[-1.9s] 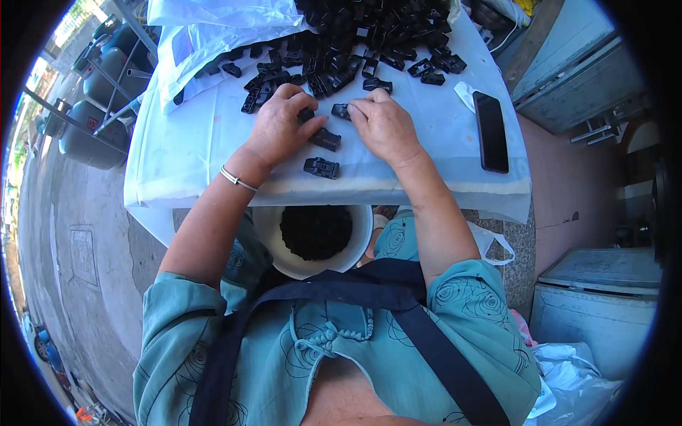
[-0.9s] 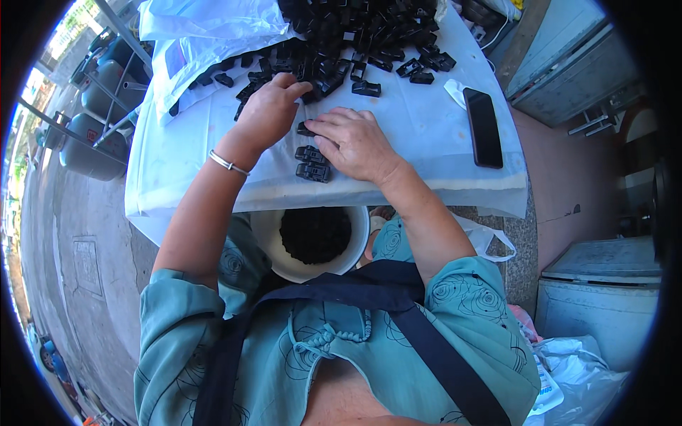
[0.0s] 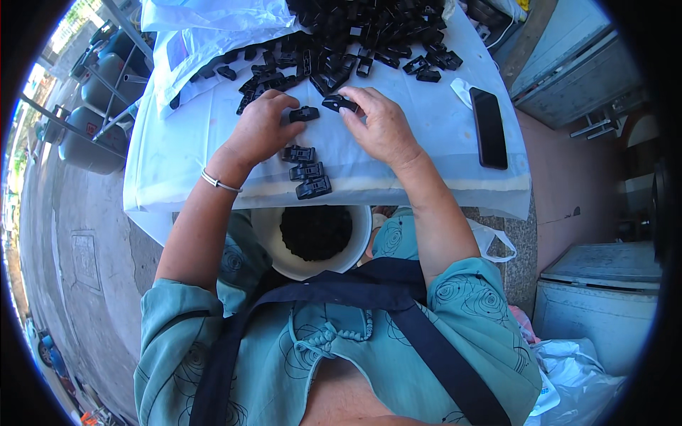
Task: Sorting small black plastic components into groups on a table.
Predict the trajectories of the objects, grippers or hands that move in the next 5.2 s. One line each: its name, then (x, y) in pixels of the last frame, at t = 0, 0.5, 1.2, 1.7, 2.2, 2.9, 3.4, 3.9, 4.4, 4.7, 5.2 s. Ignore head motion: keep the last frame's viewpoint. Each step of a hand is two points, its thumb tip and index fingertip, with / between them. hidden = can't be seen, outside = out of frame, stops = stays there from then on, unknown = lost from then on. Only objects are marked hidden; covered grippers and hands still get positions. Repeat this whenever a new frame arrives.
black plastic clip: (313, 189) (313, 189) (313, 189) (313, 189) (313, 189) (313, 189) (313, 189) (304, 209) hidden hidden hidden
black plastic clip: (298, 155) (298, 155) (298, 155) (298, 155) (298, 155) (298, 155) (298, 155) (277, 179) (274, 185) stops
black plastic clip: (304, 114) (311, 126) (307, 118) (291, 182) stops
black plastic clip frame: (339, 103) (337, 103) (315, 119) hidden hidden hidden hidden hidden hidden hidden hidden
black plastic clip: hidden hidden hidden (323, 85) (309, 111) (304, 172) stops
black plastic clip: hidden hidden hidden hidden hidden (247, 102) (290, 113) (286, 129) (294, 134) (296, 135) (307, 145)
left hand: (297, 121)/(295, 100) (305, 129)/(319, 103) (306, 130)/(312, 93) (324, 98)/(326, 77) (307, 118)/(309, 94) (257, 112)/(248, 92) (283, 99)/(278, 95) (288, 136)/(285, 113) (294, 138)/(297, 106) (290, 110)/(298, 92) (298, 124)/(298, 107)
right hand: (345, 112)/(343, 90) (345, 111)/(343, 89) (328, 128)/(317, 113) (342, 84)/(341, 72) (340, 113)/(339, 97) (338, 101)/(335, 84) (362, 104)/(372, 98) (329, 133)/(329, 116) (311, 142)/(298, 125) (313, 145)/(301, 125) (360, 71)/(366, 53)

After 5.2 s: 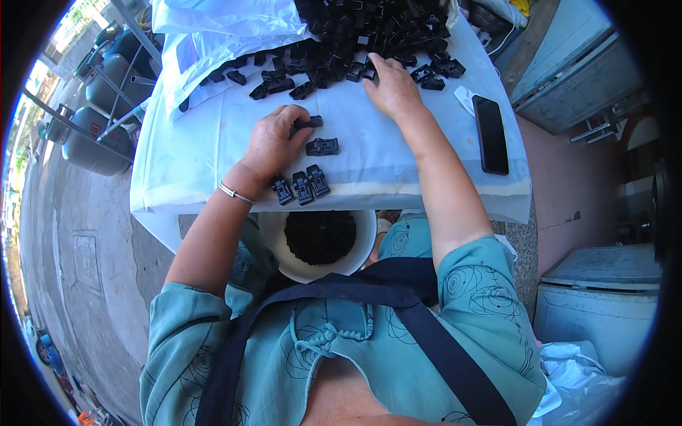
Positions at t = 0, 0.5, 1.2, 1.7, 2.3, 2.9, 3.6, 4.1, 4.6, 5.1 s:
black plastic clip: (308, 122) (313, 129) (304, 132) (329, 135) (336, 163) (324, 191) stops
black plastic clip frame: (371, 70) (368, 124) hidden hidden hidden hidden hidden hidden hidden hidden
black plastic clip: hidden hidden hidden (297, 98) (290, 117) (297, 146) (318, 171) stops
left hand: (305, 131)/(305, 115) (308, 141)/(310, 108) (310, 142)/(311, 100) (298, 102)/(292, 91) (297, 118)/(288, 108) (304, 153)/(300, 117) (267, 101)/(257, 77) (330, 64)/(319, 48) (306, 106)/(304, 86) (306, 137)/(305, 120)
right hand: (365, 80)/(371, 61) (364, 124)/(363, 109) (318, 141)/(308, 124) (322, 106)/(330, 84) (345, 145)/(346, 125) (321, 143)/(311, 124) (412, 74)/(420, 58) (355, 37)/(367, 27) (372, 92)/(383, 71) (349, 110)/(356, 92)

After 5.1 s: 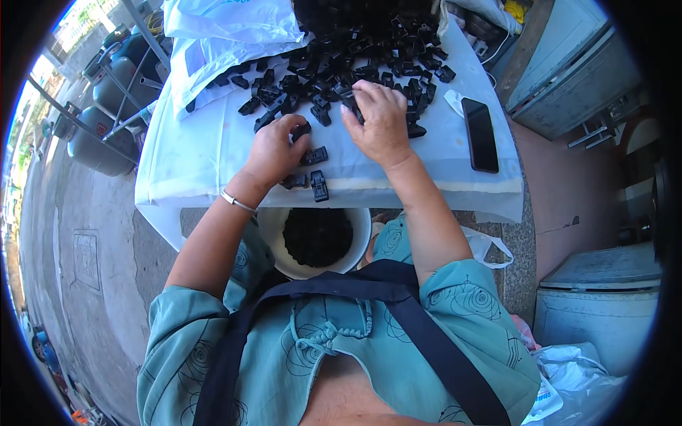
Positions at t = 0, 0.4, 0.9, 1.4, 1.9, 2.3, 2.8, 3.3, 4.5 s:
black plastic clip: (299, 131) (287, 134) (305, 153) (303, 155) (301, 155) (313, 165) stops
black plastic clip frame: (352, 104) (349, 143) (347, 143) (313, 151) hidden hidden hidden hidden hidden
black plastic clip: hidden hidden hidden hidden (264, 121) (273, 122) (307, 145) (301, 148) (326, 177)
black plastic clip: hidden hidden hidden hidden hidden hidden (257, 133) (257, 133) (295, 136)
left hand: (304, 137)/(303, 120) (296, 136)/(292, 118) (305, 163)/(309, 138) (307, 167)/(306, 130) (305, 167)/(303, 135) (268, 128)/(262, 119) (301, 154)/(301, 128) (306, 159)/(302, 122) (289, 137)/(287, 119)
right hand: (344, 110)/(351, 94) (353, 150)/(347, 125) (359, 146)/(346, 124) (323, 159)/(311, 145) (320, 163)/(310, 150) (333, 145)/(336, 127) (346, 141)/(347, 132) (319, 152)/(307, 140) (350, 124)/(347, 112)

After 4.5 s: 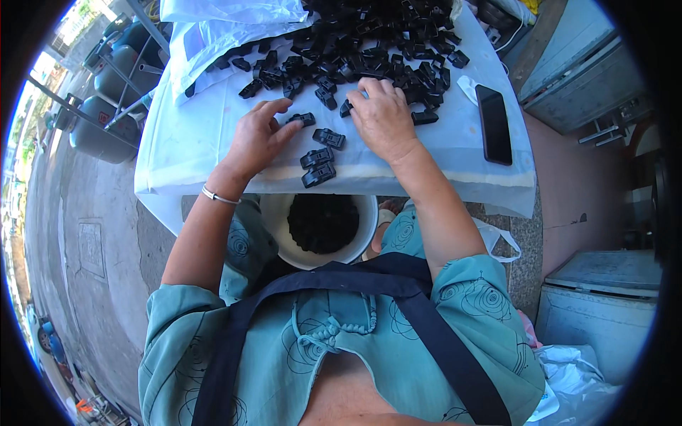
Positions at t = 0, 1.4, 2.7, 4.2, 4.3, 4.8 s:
black plastic clip: (299, 120) (320, 133) (320, 168) stops
black plastic clip: hidden hidden hidden (315, 125) (320, 133) (322, 139)
left hand: (294, 121)/(291, 103) (315, 136)/(319, 103) (323, 139)/(326, 93) (312, 135)/(315, 116) (312, 145)/(318, 126) (312, 152)/(319, 115)
right hand: (358, 108)/(355, 96) (338, 142)/(324, 130) (346, 128)/(339, 106) (379, 119)/(377, 103) (368, 132)/(363, 113) (341, 140)/(330, 123)

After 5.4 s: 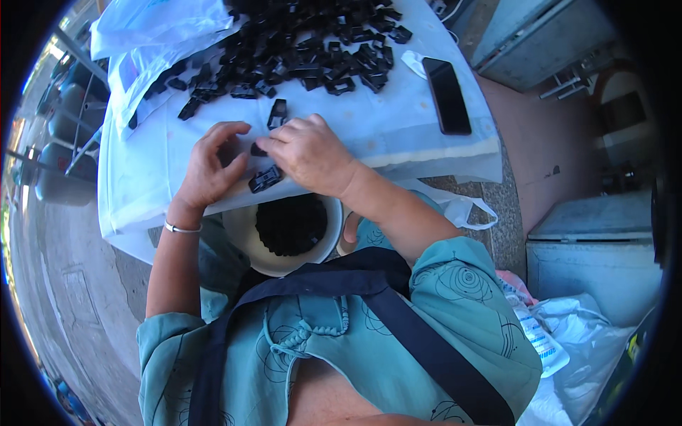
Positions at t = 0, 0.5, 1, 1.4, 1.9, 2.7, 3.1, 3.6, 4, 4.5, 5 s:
black smartphone: (447, 96) (444, 88) (440, 82) (441, 89) stops
right hand: (278, 154)/(264, 143) (431, 98)/(463, 83) (424, 88)/(451, 80) (443, 87)/(463, 79) (449, 107)/(466, 91) (445, 100)/(464, 90) (444, 103)/(465, 91) (446, 102)/(466, 93) (458, 103)/(469, 95) (455, 103)/(469, 95) (450, 82)/(459, 71)

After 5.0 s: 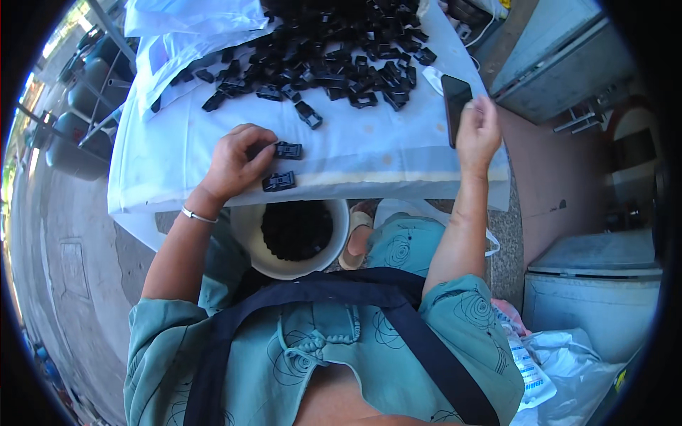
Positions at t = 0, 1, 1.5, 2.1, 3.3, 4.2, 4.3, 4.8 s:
black plastic clip: hidden (271, 95) (255, 128) (259, 134) (290, 145) stops
black plastic clip frame: (308, 115) (308, 116) (315, 123) (279, 133) hidden hidden hidden hidden
black plastic clip: hidden hidden hidden hidden (270, 119) (284, 128) stops
black plastic clip: hidden hidden hidden hidden hidden (280, 91) (282, 106) (287, 122)
black plastic clip frame: hidden hidden hidden hidden (364, 99) (340, 109) (338, 113) (294, 121)
left hand: (269, 148)/(271, 141) (267, 106)/(262, 81) (271, 141)/(273, 123) (275, 148)/(270, 101) (287, 136)/(288, 92) (291, 104)/(290, 82) (292, 108)/(291, 89) (290, 134)/(292, 92)
right hand: (467, 105)/(476, 95) (310, 128)/(309, 107) (324, 130)/(313, 108) (293, 137)/(277, 127) (301, 129)/(288, 112) (345, 118)/(341, 101) (342, 125)/(339, 113) (306, 123)/(296, 106)

